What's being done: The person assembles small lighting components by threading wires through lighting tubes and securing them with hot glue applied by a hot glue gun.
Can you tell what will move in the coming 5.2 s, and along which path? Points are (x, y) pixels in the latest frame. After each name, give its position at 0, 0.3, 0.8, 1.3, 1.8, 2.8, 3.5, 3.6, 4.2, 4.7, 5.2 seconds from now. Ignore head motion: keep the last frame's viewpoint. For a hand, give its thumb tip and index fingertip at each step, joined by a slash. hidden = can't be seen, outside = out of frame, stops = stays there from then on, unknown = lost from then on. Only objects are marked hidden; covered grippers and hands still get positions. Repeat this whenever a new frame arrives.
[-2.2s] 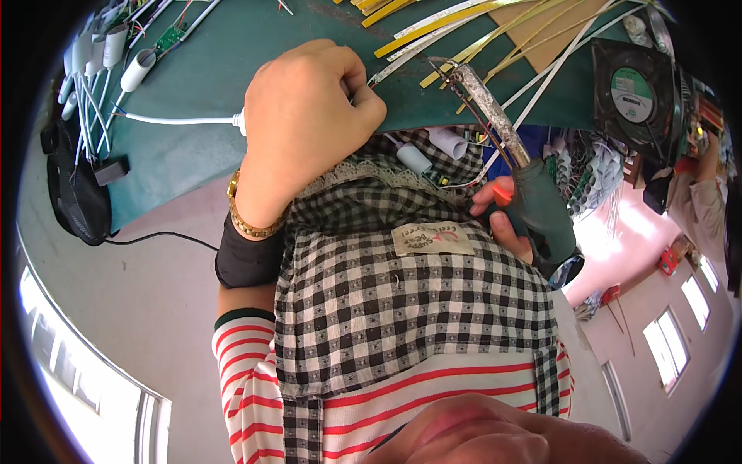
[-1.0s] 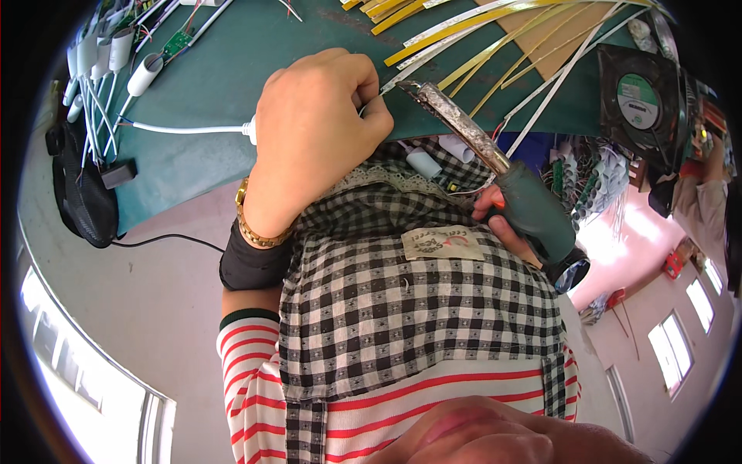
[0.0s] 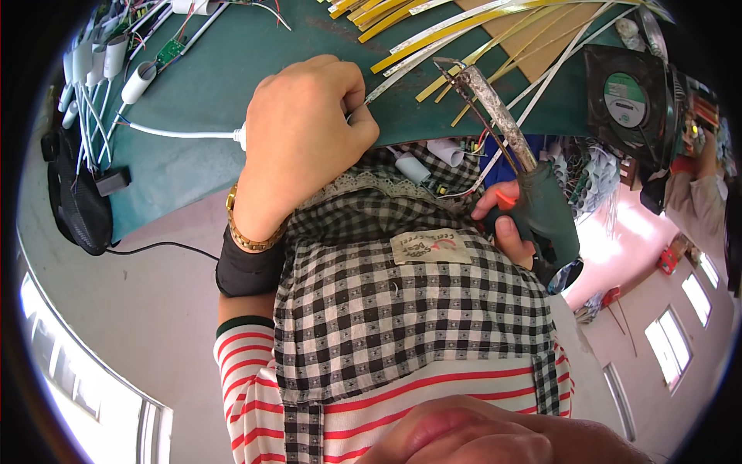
long white and yellow LED strip: (492, 44) (492, 44) (492, 44) (492, 44) (492, 44) (492, 44) (492, 44) (532, 26) outside (466, 9) (466, 9)
long white and yellow LED strip: (510, 61) (510, 61) (510, 61) (510, 61) (510, 61) (510, 61) (510, 61) (510, 61) (510, 61) (545, 20) (537, 3)
left hand: (349, 108)/(343, 102) (347, 104)/(342, 98) (348, 102)/(343, 96) (350, 97)/(345, 95) (343, 72)/(335, 68) (350, 88)/(345, 86) (511, 135)/(509, 91) (516, 117)/(512, 92) outside (419, 105)/(445, 59) (409, 73)/(446, 27)
right hand: (493, 218)/(489, 188) (479, 223)/(475, 198) (490, 225)/(486, 189) (542, 233)/(535, 176) (541, 244)/(543, 200) (569, 191)/(555, 139) (575, 211)/(571, 153) (570, 221)/(574, 167) (570, 231)/(572, 175) (575, 217)/(569, 164) (571, 210)/(563, 160)

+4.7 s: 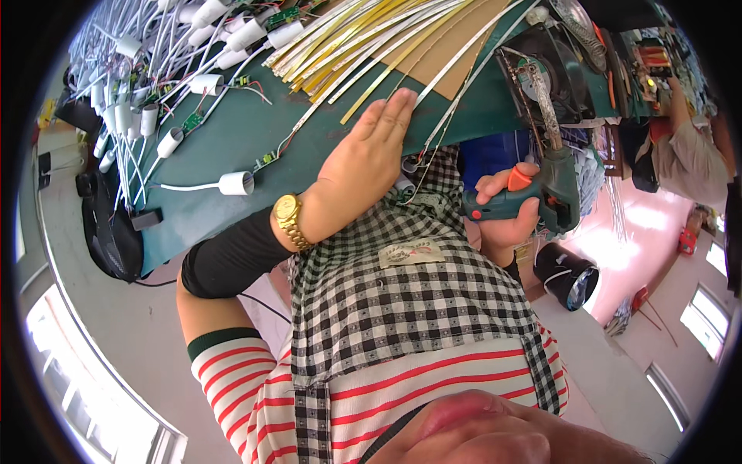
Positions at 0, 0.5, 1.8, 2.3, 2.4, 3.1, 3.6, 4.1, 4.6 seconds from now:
white end cap with cable and circuit board: (169, 142) (169, 142) (145, 130) (154, 257) (261, 197) (264, 193) (268, 191) (270, 187) hidden
long white and yellow LED strip: (461, 51) (449, 40) (409, 92) stops
left hand: (389, 151)/(400, 110) (375, 127)/(394, 84) (201, 103)/(198, 100) (170, 209)/(163, 206) (309, 175)/(311, 167) (329, 117)/(328, 117) (338, 121)/(336, 123) (334, 116)/(327, 116) (313, 134)/(325, 115)
right hand: (538, 204)/(522, 162) (533, 199)/(516, 161) (530, 190)/(506, 155) (521, 190)/(499, 155) (520, 190)/(499, 153) (492, 197)/(478, 164) (483, 202)/(470, 164) (466, 213)/(456, 174) (485, 185)/(468, 145)

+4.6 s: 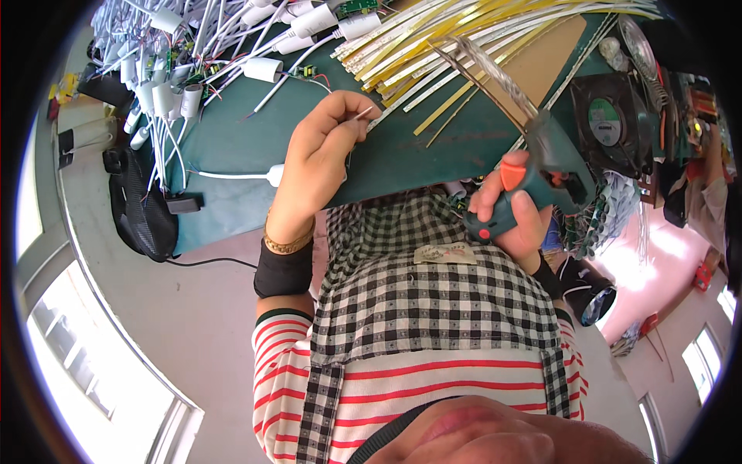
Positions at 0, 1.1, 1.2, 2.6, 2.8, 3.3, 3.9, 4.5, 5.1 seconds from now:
white end cap with cable and circuit board: hidden (407, 197) (410, 200) (404, 216) (403, 218) (408, 219) (407, 224) (404, 218) (294, 168)
left hand: (356, 122)/(369, 105) (441, 188)/(443, 159) (443, 206)/(440, 164) (428, 166)/(436, 178) (433, 171)/(438, 181) (440, 175)/(447, 183) (450, 180)/(450, 190) (431, 173)/(431, 170) (370, 134)/(367, 128)
right hand: (520, 195)/(508, 152) (451, 186)/(464, 137) (452, 185)/(464, 139) (460, 169)/(472, 124) (460, 171)/(471, 126) (458, 179)/(468, 130) (459, 174)/(473, 127) (464, 185)/(476, 137) (475, 179)/(478, 138)

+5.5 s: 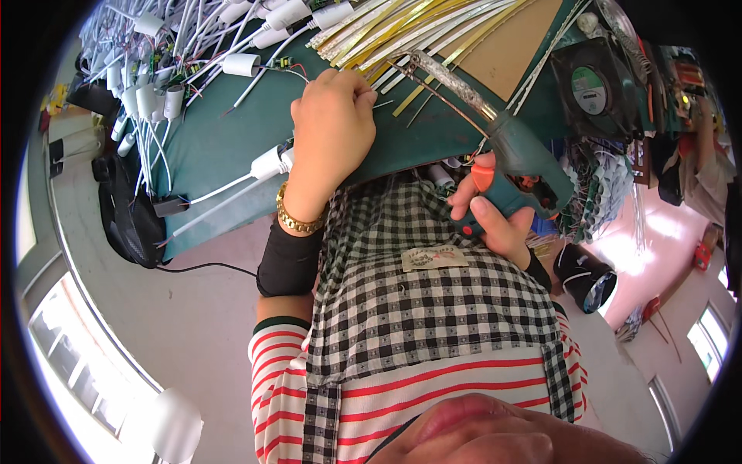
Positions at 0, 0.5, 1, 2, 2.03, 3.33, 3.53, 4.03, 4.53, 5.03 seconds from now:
white end cap with cable and circuit board: (289, 159) (292, 164) (293, 167) (290, 163) (290, 164) (289, 169) stops
left hand: (369, 95)/(365, 97) (370, 99)/(366, 100) (371, 103)/(367, 101) (368, 97)/(362, 100) (368, 97)/(362, 99) (366, 104)/(362, 101) (364, 109)/(359, 104) (363, 112)/(361, 112) stops
right hand: (475, 200)/(477, 157) (477, 212)/(480, 174) (469, 214)/(464, 184) (493, 206)/(496, 168) (492, 206)/(495, 168) (482, 210)/(482, 173) (480, 209)/(482, 173) (474, 215)/(470, 186) (469, 217)/(467, 207) (470, 216)/(466, 202)

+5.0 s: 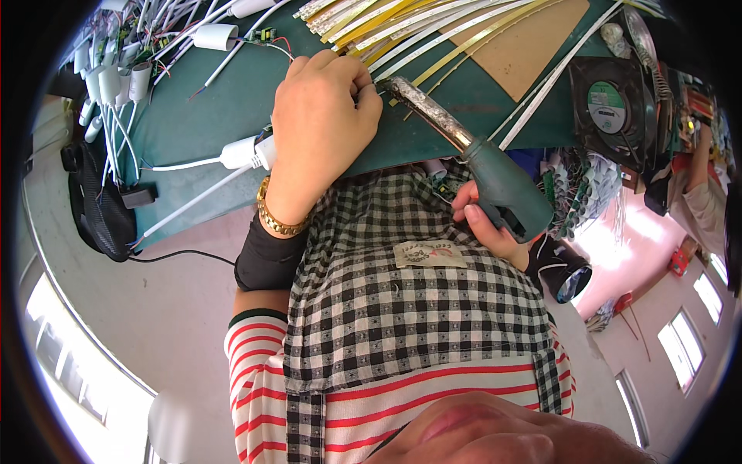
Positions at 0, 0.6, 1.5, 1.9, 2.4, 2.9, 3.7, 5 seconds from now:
left hand: (363, 88)/(359, 87) (362, 86)/(359, 87) (356, 81)/(350, 78) (359, 94)/(354, 83) (359, 85)/(347, 86) (357, 80)/(349, 76) (351, 82)/(356, 75) (359, 76)/(355, 72)
right hand: (465, 210)/(462, 195) (476, 210)/(482, 171) (484, 212)/(493, 169) (484, 212)/(491, 169) (480, 206)/(483, 171) (473, 200)/(476, 162) (457, 201)/(456, 181) (481, 211)/(485, 161)

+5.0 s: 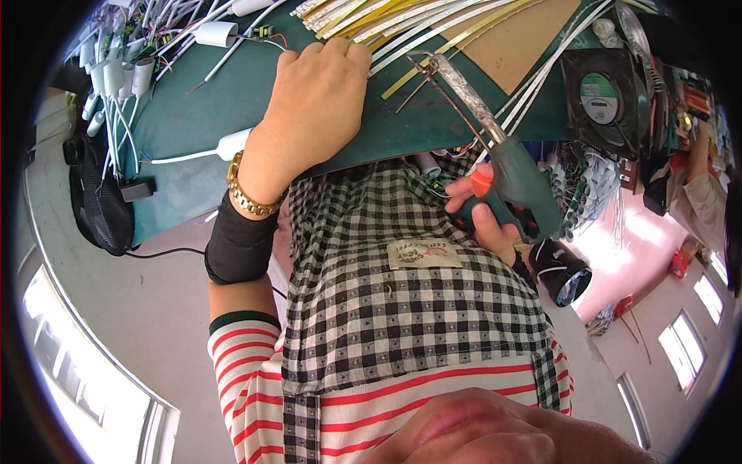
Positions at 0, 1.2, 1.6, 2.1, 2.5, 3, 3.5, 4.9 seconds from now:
white end cap with cable and circuit board: (264, 154) hidden (275, 144) stops
white end cap with cable and circuit board: (217, 34) (217, 34) (217, 34) (217, 34) (217, 34) (217, 34) (217, 34) (328, 140)
long white and yellow LED strip: hidden hidden hidden (477, 65) (500, 38) (531, 37) (511, 52) (483, 77)
left hand: (354, 76)/(350, 72) (348, 69)/(346, 60) (408, 116)/(398, 99) (417, 97)/(427, 116) (431, 72)/(478, 95) (439, 85)/(438, 85) (433, 125)/(396, 133) (398, 139)/(410, 128)
right hand: (477, 210)/(481, 160) (520, 215)/(521, 169) (526, 221)/(527, 177) (524, 223)/(528, 179) (521, 229)/(531, 185) (528, 227)/(539, 189) (529, 213)/(530, 170) (515, 214)/(517, 171)

